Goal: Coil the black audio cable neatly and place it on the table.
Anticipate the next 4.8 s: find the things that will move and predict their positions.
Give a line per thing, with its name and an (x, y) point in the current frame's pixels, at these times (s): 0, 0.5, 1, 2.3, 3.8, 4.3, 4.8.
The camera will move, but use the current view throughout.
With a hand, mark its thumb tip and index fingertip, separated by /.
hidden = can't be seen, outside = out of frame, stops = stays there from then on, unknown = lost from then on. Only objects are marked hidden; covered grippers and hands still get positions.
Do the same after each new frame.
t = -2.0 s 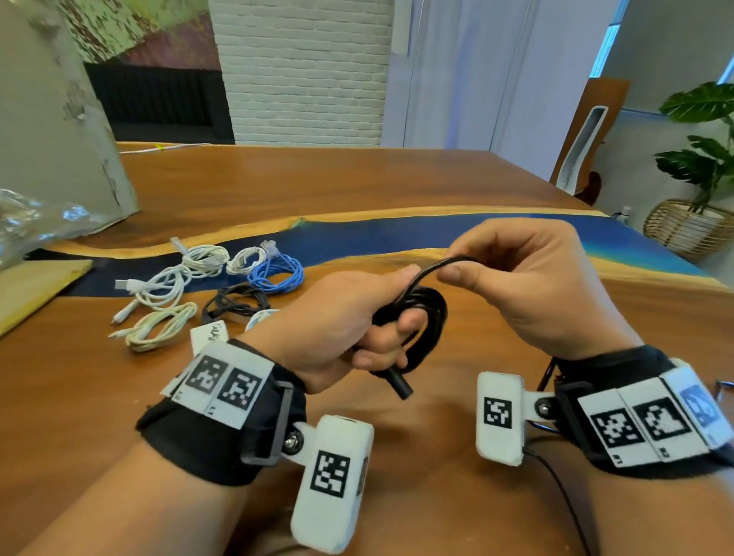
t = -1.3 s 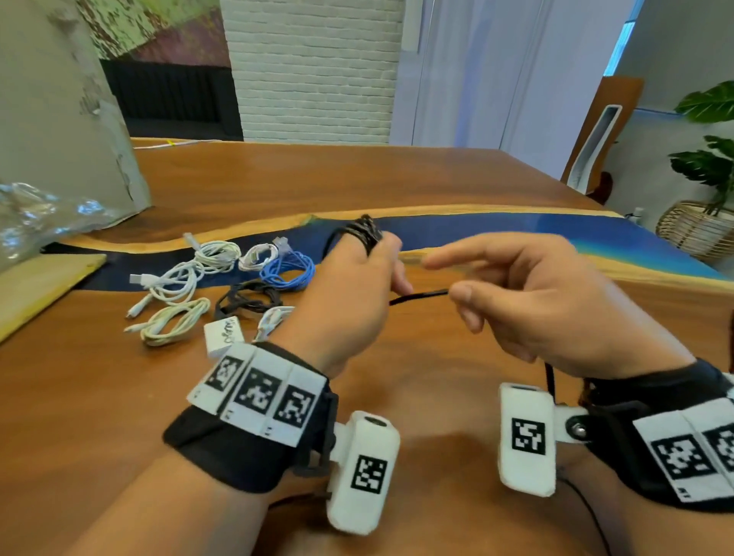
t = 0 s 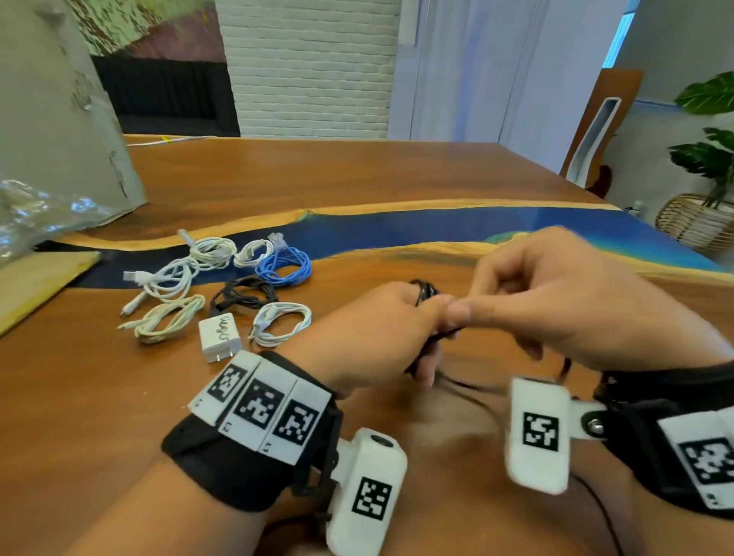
black audio cable: (425, 312) (425, 304) (402, 292) (402, 281) (390, 285) (404, 301) (392, 271)
left hand: (450, 295)/(448, 349) (410, 219)/(413, 302) (375, 222)/(392, 288) (372, 222)/(395, 263) (375, 236)/(396, 250) (398, 241)/(426, 262) (366, 208)/(417, 201)
right hand: (451, 314)/(477, 328) (424, 272)/(415, 270) (399, 278)/(387, 291) (391, 275)/(430, 208) (465, 229)/(454, 259) (487, 224)/(484, 241) (383, 288)/(382, 266)

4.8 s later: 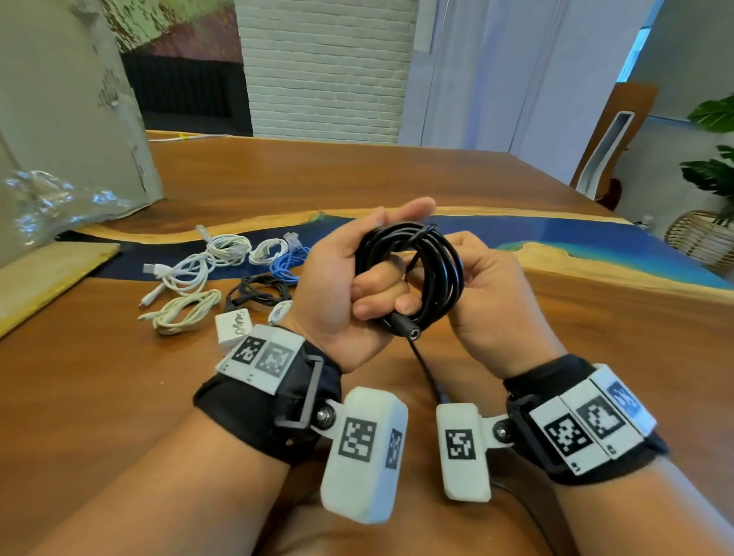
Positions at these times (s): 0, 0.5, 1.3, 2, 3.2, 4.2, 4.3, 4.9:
black audio cable: (411, 274) (413, 282) (436, 270) (439, 274) (429, 287) (409, 272) (409, 271) (417, 256)
left hand: (388, 212)/(440, 208) (384, 220)/(431, 232) (426, 258)/(429, 260) (423, 257)/(430, 266) (429, 263)/(430, 277) (403, 248)/(401, 274) (399, 245)/(397, 273) (404, 232)/(409, 257)
right hand: (400, 290)/(401, 269) (446, 270)/(409, 283) (436, 265)/(420, 257) (458, 278)/(456, 203) (433, 264)/(446, 265) (484, 251)/(469, 231) (479, 251)/(459, 233) (452, 260)/(443, 260)

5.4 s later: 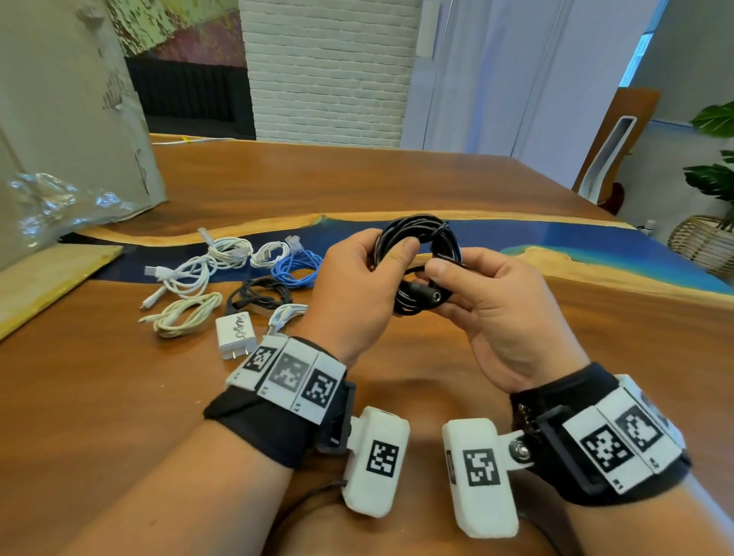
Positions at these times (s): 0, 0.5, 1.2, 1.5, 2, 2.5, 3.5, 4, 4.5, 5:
black audio cable: (417, 263) (432, 257) (419, 266) (439, 275) (429, 267) (415, 256) (407, 236) (407, 241) (413, 266) (411, 277)
left hand: (413, 236)/(416, 256) (419, 236)/(427, 242) (413, 241)/(414, 255) (429, 252)/(425, 264) (434, 251)/(414, 256) (416, 250)/(411, 239) (396, 235)/(399, 243) (404, 241)/(407, 237) (397, 238)/(413, 265) (398, 237)/(416, 240)
right hand: (438, 261)/(432, 254) (456, 259)/(448, 226) (447, 262)/(420, 254) (456, 261)/(445, 264) (436, 284)/(443, 254) (451, 267)/(457, 235) (440, 279)/(444, 279) (448, 257)/(427, 252) (436, 275)/(415, 271) (421, 288)/(399, 291)

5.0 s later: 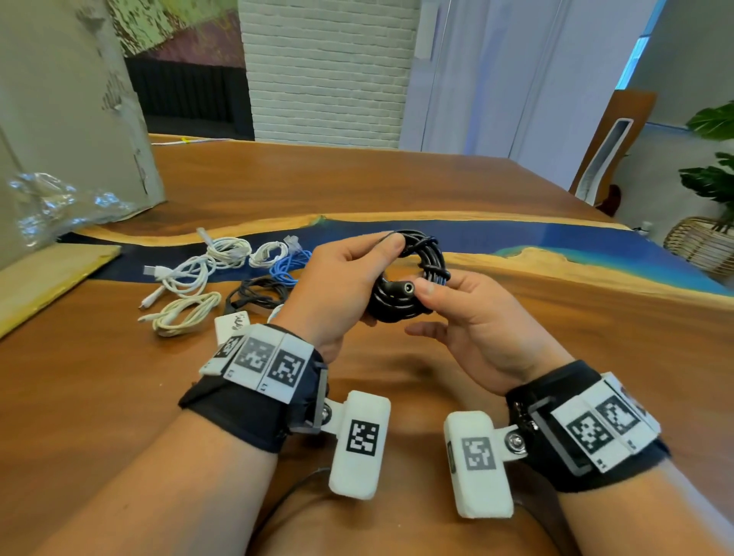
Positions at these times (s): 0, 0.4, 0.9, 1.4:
black audio cable: (408, 276) (396, 288) (365, 293) (340, 300)
left hand: (396, 237)/(413, 240) (395, 248)/(403, 271) (325, 218)/(333, 234) (319, 225)/(327, 245)
right hand: (418, 288)/(397, 290) (410, 299)/(400, 292) (372, 295)/(380, 293) (352, 293)/(358, 297)

